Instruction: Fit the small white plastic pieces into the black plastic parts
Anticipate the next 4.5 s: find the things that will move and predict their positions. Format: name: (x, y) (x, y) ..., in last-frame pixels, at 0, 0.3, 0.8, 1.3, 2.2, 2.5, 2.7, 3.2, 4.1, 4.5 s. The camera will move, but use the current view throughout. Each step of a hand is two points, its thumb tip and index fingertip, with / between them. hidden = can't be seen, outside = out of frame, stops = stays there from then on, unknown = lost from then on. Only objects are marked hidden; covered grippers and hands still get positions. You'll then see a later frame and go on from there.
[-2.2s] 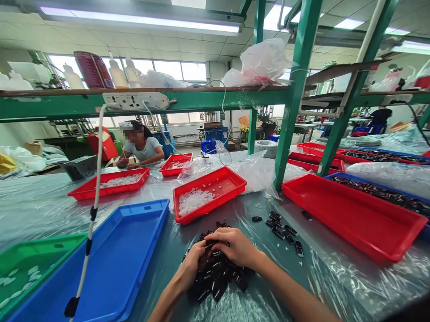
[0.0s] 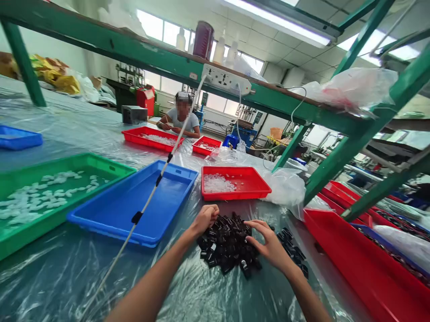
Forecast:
handful of small white plastic pieces: hidden hidden hidden hidden (229, 236) (229, 234) (230, 232) (229, 235) (217, 220) (232, 239)
small bunch of black plastic parts: hidden (301, 254) (300, 256) (287, 240) (239, 226) (239, 226) (240, 226) (240, 229) (247, 218) (244, 222)
left hand: (217, 212)/(214, 215) (214, 206)/(209, 209) (217, 205)/(212, 212) (229, 209)/(221, 222) (234, 232)/(228, 239) (232, 233)/(228, 240) (231, 232)/(228, 240) (231, 234)/(227, 241) (225, 208)/(218, 218) (239, 221)/(233, 236)
right hand: (250, 237)/(246, 225) (296, 250)/(300, 248) (303, 259)/(300, 253) (287, 243)/(283, 244) (239, 230)/(234, 226) (240, 229)/(233, 225) (240, 229)/(233, 225) (241, 231)/(234, 225) (247, 221)/(238, 223) (245, 224)/(232, 215)

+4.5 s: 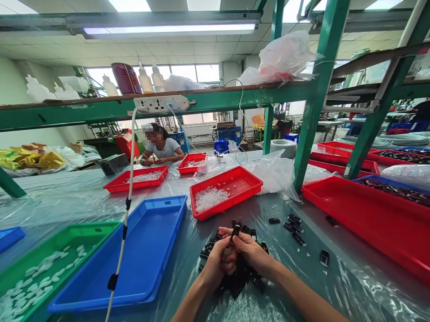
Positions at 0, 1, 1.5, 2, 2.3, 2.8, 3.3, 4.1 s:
handful of small white plastic pieces: (227, 258) (215, 242) (210, 235) (207, 234) (208, 235) hidden hidden (220, 239)
small bunch of black plastic parts: (235, 233) (234, 236) (245, 234) hidden hidden hidden hidden hidden
small bunch of black plastic parts: hidden hidden hidden (292, 222) (289, 225) (260, 254) (254, 264) (254, 247)
right hand: (234, 236)/(222, 230) (232, 244)/(228, 241) (242, 241)/(238, 232) (292, 228)/(297, 224) (294, 226)/(289, 224) (263, 259)/(255, 254) (256, 274)/(263, 281) (257, 251)/(254, 253)

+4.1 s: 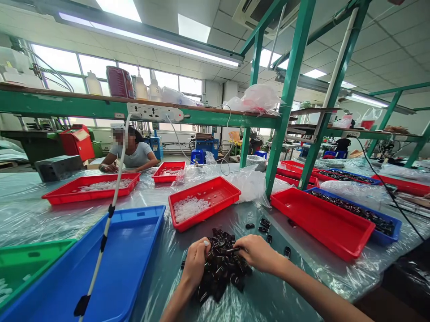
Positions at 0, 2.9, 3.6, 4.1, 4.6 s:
handful of small white plastic pieces: (206, 244) (189, 236) (190, 238) (200, 249) (202, 254)
small bunch of black plastic parts: (235, 250) (216, 236) hidden hidden hidden
black plastic part: hidden hidden (262, 225) (234, 225) (209, 236)
left hand: (209, 242)/(205, 256) (192, 234)/(188, 246) (192, 233)/(191, 246) (204, 235)/(204, 249) (205, 241)/(206, 255)
right hand: (238, 252)/(235, 256) (214, 241)/(212, 228) (265, 228)/(261, 228) (235, 222)/(235, 221) (213, 233)/(213, 234)

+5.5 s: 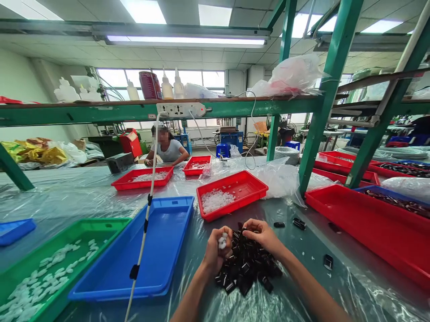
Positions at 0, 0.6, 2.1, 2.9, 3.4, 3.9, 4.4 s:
handful of small white plastic pieces: (222, 241) (214, 235) hidden (214, 235) (218, 238) (224, 243) (232, 250)
black plastic part: (328, 261) (330, 259) (255, 256) hidden hidden hidden hidden
black plastic part: (279, 224) (279, 224) (279, 224) (279, 224) (275, 222) (255, 227) (242, 235)
left hand: (225, 231)/(229, 238) (215, 225)/(214, 229) (248, 260)/(244, 271) (215, 226)/(217, 236) (222, 227)/(222, 234) (229, 227)/(228, 241) (237, 240)/(238, 251)
right hand: (241, 234)/(242, 233) (331, 257)/(317, 253) (259, 257)/(258, 253) (253, 239)/(247, 232) (274, 224)/(272, 223) (257, 225)/(257, 228) (244, 233)/(243, 234)

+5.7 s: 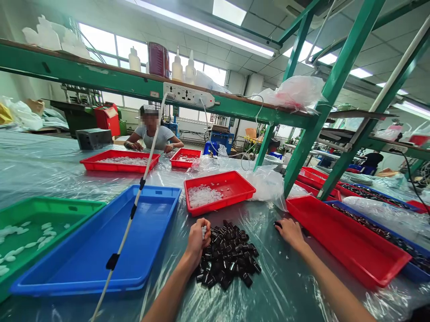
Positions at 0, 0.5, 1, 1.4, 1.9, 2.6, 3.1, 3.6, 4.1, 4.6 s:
handful of small white plastic pieces: (204, 232) (205, 234) (221, 247) (221, 247) (223, 244) (205, 232) (215, 239) (229, 257) (221, 246) (214, 237)
black plastic part: (278, 224) (267, 221) (230, 231) (234, 231) (234, 233) hidden hidden hidden hidden hidden
black plastic part: (276, 229) (276, 229) (276, 229) (276, 229) (276, 229) (265, 231) (261, 231) (246, 244) (244, 244) (257, 245)
left hand: (206, 219)/(208, 229) (208, 220)/(209, 231) (225, 229)/(229, 248) (227, 233)/(226, 248) (228, 237)/(224, 249) (208, 218)/(210, 230) (222, 222)/(219, 238) (237, 247)/(232, 260) (235, 248)/(229, 258) (216, 229)/(216, 238)
right hand: (278, 226)/(277, 224) (267, 222)/(266, 222) (234, 231)/(231, 231) (233, 232)/(229, 234) (231, 236)/(228, 235) (252, 230)/(250, 223) (257, 232)/(253, 231) (240, 250)/(240, 249) (238, 247)/(235, 248) (249, 247)/(249, 246)

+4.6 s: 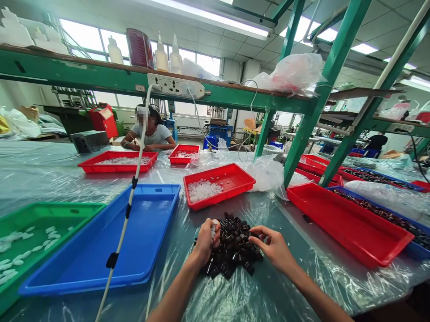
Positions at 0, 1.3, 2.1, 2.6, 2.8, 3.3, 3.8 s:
handful of small white plastic pieces: (214, 230) (200, 225) stops
left hand: (216, 222)/(216, 231) (203, 216)/(200, 222) (203, 216)/(201, 222) (204, 216)/(202, 222) (205, 216)/(202, 222) (205, 215)/(202, 222) (200, 214)/(200, 224)
right hand: (249, 237)/(249, 236) (291, 238)/(293, 245) (275, 231)/(281, 237) (278, 235)/(283, 239) (279, 235)/(284, 242) (274, 206)/(280, 219) (221, 175)/(224, 185)

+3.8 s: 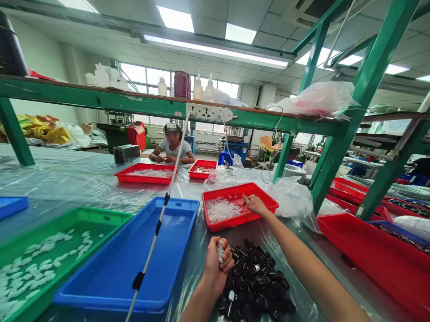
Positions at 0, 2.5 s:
handful of small white plastic pieces: (220, 252) (241, 263)
left hand: (222, 237)/(222, 249) (243, 253)/(246, 263)

